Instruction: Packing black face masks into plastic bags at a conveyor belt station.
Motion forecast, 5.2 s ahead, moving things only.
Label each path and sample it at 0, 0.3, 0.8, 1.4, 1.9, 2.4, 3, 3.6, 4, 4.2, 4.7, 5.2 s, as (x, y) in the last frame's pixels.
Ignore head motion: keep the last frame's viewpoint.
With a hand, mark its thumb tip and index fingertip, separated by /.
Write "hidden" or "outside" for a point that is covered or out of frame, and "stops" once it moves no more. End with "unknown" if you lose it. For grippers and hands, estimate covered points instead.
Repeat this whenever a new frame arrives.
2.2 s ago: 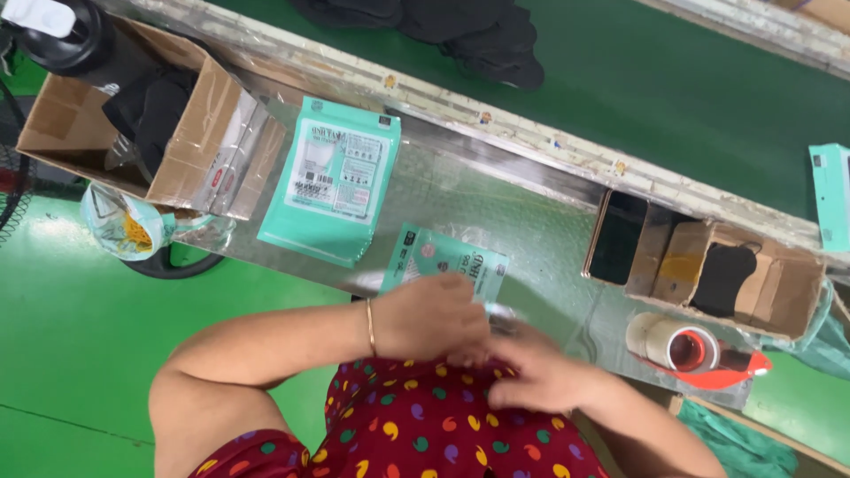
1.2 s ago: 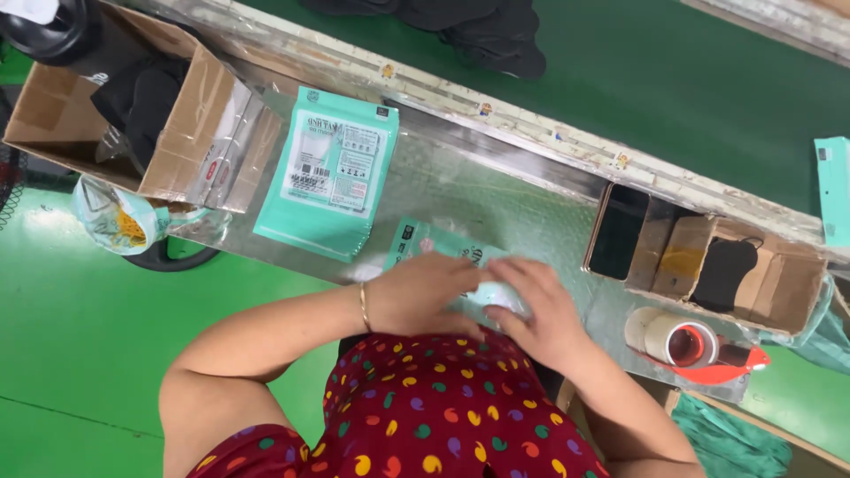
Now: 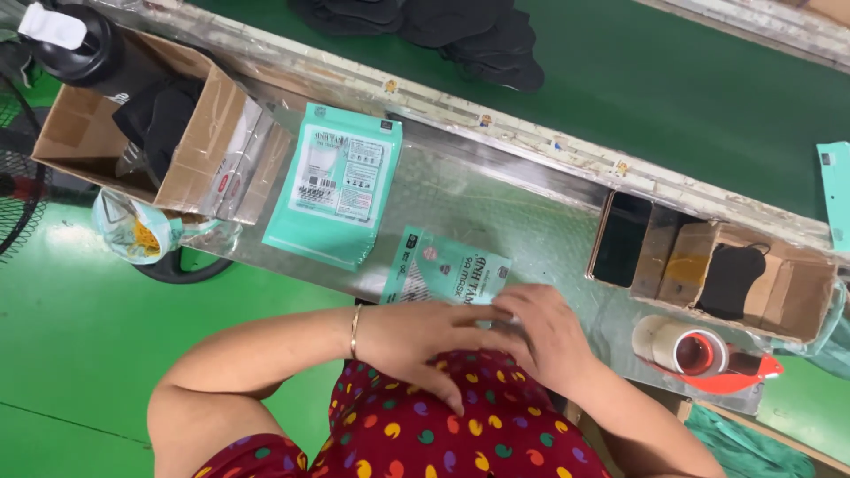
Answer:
stack of black face masks: (475, 37) (475, 37) (475, 37) (475, 37) (475, 37) (475, 37) (495, 28) (507, 231) (483, 266) (510, 267) (494, 259) (506, 245)
teal plastic mask bag: (335, 183) (335, 183) (335, 183) (335, 183) (335, 183) (335, 183) (335, 183) (335, 183) (335, 183) (335, 183) (342, 197) (393, 191)
left hand: (453, 413)/(514, 344) (450, 443)/(522, 386) (435, 452)/(515, 405) (441, 458)/(506, 432) (450, 456)/(500, 430) (443, 460)/(496, 434) (507, 91)/(495, 18) (473, 258)/(487, 219) (446, 244)/(468, 224) (403, 184)/(409, 165) (363, 148)/(351, 128) (431, 206)/(439, 189)
right hand: (496, 337)/(501, 298) (504, 367)/(500, 337) (506, 353)/(496, 299) (486, 359)/(480, 330) (490, 374)/(483, 347) (499, 377)/(491, 344) (488, 288)/(500, 256) (489, 263)/(490, 237) (488, 271)/(495, 237) (468, 255)/(476, 231) (498, 265)/(503, 233) (488, 274)/(493, 245)

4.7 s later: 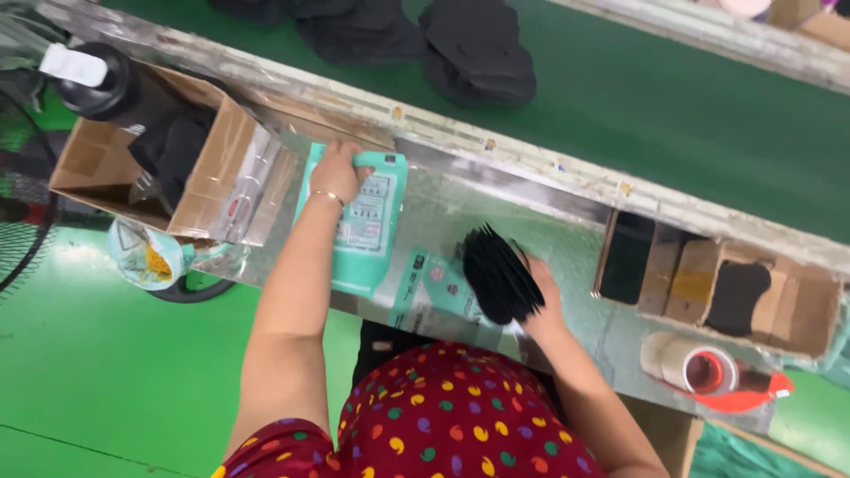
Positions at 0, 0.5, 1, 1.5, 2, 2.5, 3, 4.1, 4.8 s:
stack of black face masks: (502, 275) (514, 262) (513, 262) (490, 273) (499, 295) (511, 293) (510, 279) outside outside
stack of black face masks: (478, 50) (478, 50) (478, 50) (478, 50) (478, 50) (478, 50) (478, 50) (533, 253) (518, 284)
teal plastic mask bag: (353, 216) (403, 213) (461, 263) (476, 271) (491, 287) (501, 287) (507, 278) outside outside
left hand: (372, 167)/(360, 148) (439, 223)/(446, 207) (483, 247)/(481, 219) (488, 241)/(484, 240) (501, 269)/(498, 263) (502, 266)/(500, 260) (494, 254)/(489, 238) (505, 282)/(518, 232) (420, 205)/(427, 189)
right hand: (506, 280)/(510, 248) (496, 289)/(501, 260) (502, 286)/(500, 265) (500, 290)/(493, 272) (502, 273)/(500, 265) (505, 272)/(504, 264) (509, 273)/(520, 273) (518, 273)/(555, 229) (508, 278)/(509, 252)

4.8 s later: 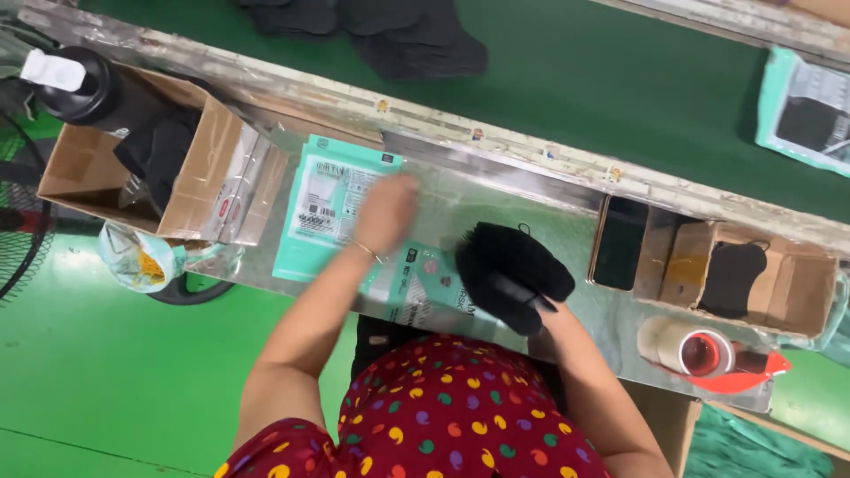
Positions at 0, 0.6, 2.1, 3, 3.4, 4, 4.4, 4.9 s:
stack of black face masks: (513, 275) (505, 248) (466, 289) (601, 179) (755, 105) stops
stack of black face masks: (414, 37) (414, 37) (414, 37) (414, 37) (498, 59) (502, 254) (497, 266) (499, 258)
teal plastic mask bag: (335, 210) (412, 210) (468, 282) (603, 179) (759, 92) stops
teal plastic mask bag: hidden (361, 200) (361, 200) (361, 200) (361, 200) (361, 200) (361, 200) (365, 221)
left hand: (410, 201)/(417, 185) (438, 230)/(456, 213) (489, 263)/(487, 255) (461, 123)/(459, 103) (471, 97)/(483, 78) (476, 293)/(480, 209) (457, 258)/(466, 215) (384, 185)/(376, 175)
right hand: (504, 269)/(503, 243) (487, 274)/(493, 243) (492, 269)/(490, 258) (608, 239)/(595, 226) (546, 265)/(573, 236) (482, 280)/(486, 248) (507, 269)/(516, 243) (507, 269)/(505, 254)

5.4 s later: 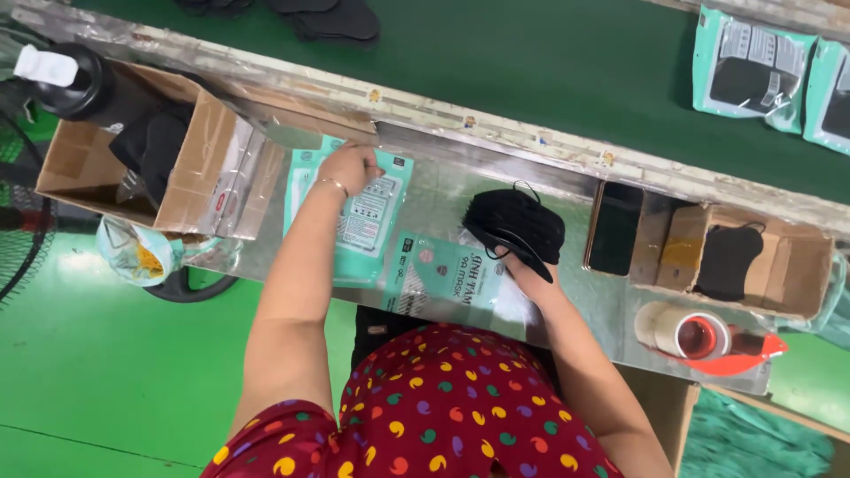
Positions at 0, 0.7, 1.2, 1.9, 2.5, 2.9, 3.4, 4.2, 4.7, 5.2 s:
stack of black face masks: (515, 228) (517, 234) (537, 221) (491, 241) (457, 266) (463, 271) (467, 260) (792, 102) stops
teal plastic mask bag: (361, 212) (380, 196) (456, 221) (447, 254) (463, 266) (464, 268) (468, 261) (795, 94) stops
left hand: (380, 175)/(369, 169) (406, 183)/(402, 173) (464, 243)/(480, 239) (477, 206)/(470, 209) (497, 236)/(481, 225) (497, 246)/(493, 238) (487, 236)/(481, 229) (415, 238)/(396, 204) stops
right hand: (500, 248)/(501, 235) (500, 265)/(501, 249) (514, 234)/(515, 240) (499, 261)/(491, 251) (506, 260)/(521, 239) (495, 256)/(503, 226) (500, 255)/(511, 252) (523, 256)/(534, 236) stops

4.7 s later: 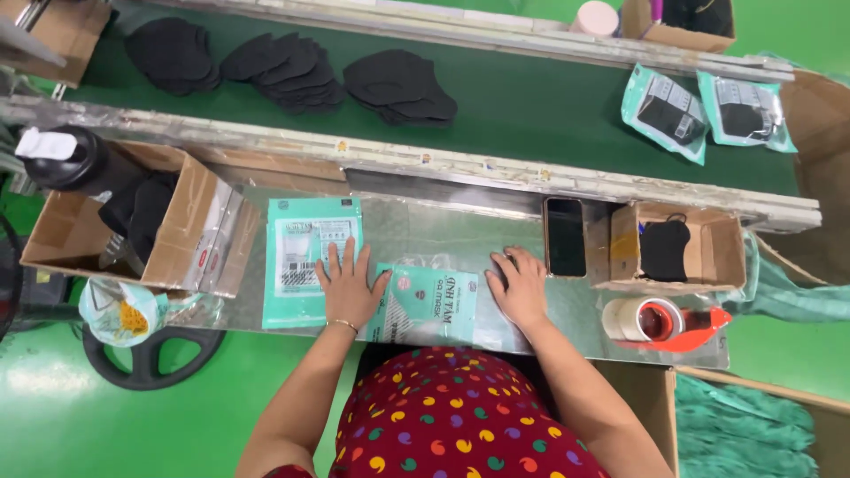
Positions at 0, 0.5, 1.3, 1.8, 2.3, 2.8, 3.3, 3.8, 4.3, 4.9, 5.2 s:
stack of black face masks: (398, 88) (398, 88) (398, 88) (409, 91) (443, 235) (463, 244) (463, 226) (474, 225) (436, 251) (435, 255) (435, 245)
teal plastic mask bag: (311, 262) (311, 262) (311, 262) (311, 262) (311, 262) (311, 262) (349, 218) (422, 233) (424, 248) (436, 248) (439, 242)
left hand: (388, 276)/(365, 246) (384, 275)/(362, 248) (379, 192)/(369, 170) (414, 119)/(420, 101) (435, 267)/(417, 199) (376, 226)/(377, 213) (377, 226)/(372, 221) (435, 230)/(432, 203) (442, 222)/(442, 219) (445, 229)/(440, 226) (438, 214)/(432, 209)
right hand: (488, 276)/(493, 256) (485, 276)/(490, 257) (482, 266)/(487, 245) (486, 255)/(498, 230) (457, 269)/(474, 218) (473, 246)/(459, 235) (454, 257)/(451, 235) (453, 256)/(455, 240) (441, 282)/(445, 271) (459, 251)/(460, 248) (471, 255)/(474, 255)

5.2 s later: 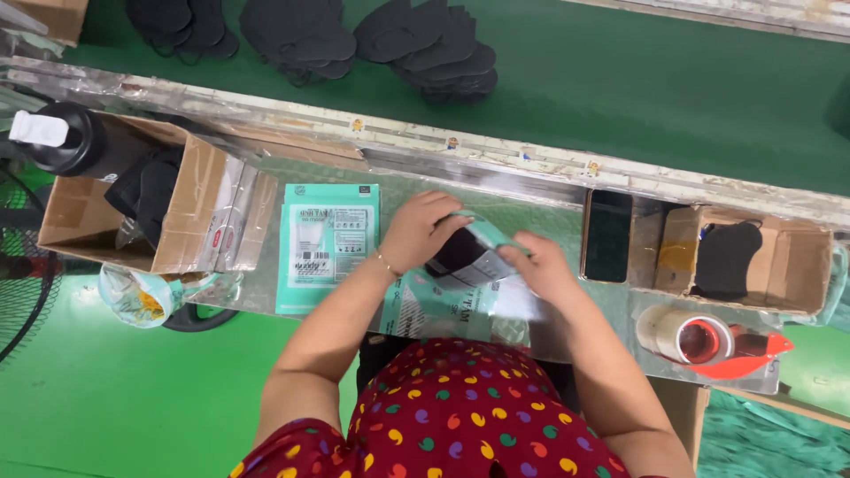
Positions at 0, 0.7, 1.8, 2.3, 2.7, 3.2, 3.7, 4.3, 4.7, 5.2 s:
stack of black face masks: (460, 254) (704, 92) stops
stack of black face masks: (428, 48) (503, 166) (490, 268) (515, 238) (493, 248) (430, 283) (442, 292) (544, 194) (737, 84) (737, 84)
stack of black face masks: (296, 36) (296, 36) (296, 36) (296, 36) (296, 36) (296, 36) (296, 36) (296, 36) (422, 44) (483, 242)
teal plastic mask bag: (465, 254) (706, 79) stops
teal plastic mask bag: (328, 248) (328, 248) (328, 250) (414, 217) (437, 267) (423, 274) (440, 286) (545, 187) (736, 71) (736, 71)
left hand: (465, 222)/(459, 215) (474, 182)/(505, 166) (345, 208)/(331, 202) (432, 266)/(445, 253) (444, 235)/(440, 226) (452, 240)/(446, 242) (466, 264)/(454, 258) (434, 170)/(430, 151) (421, 84)/(423, 53) (467, 285)/(457, 209)
right hand: (501, 258)/(505, 257) (522, 237)/(571, 205) (494, 261)/(490, 238) (491, 259)/(493, 246) (490, 274)/(490, 250) (475, 288)/(464, 278) (481, 268)/(478, 259) (559, 230)/(552, 223) (530, 249)/(522, 240) (493, 262)/(521, 215)

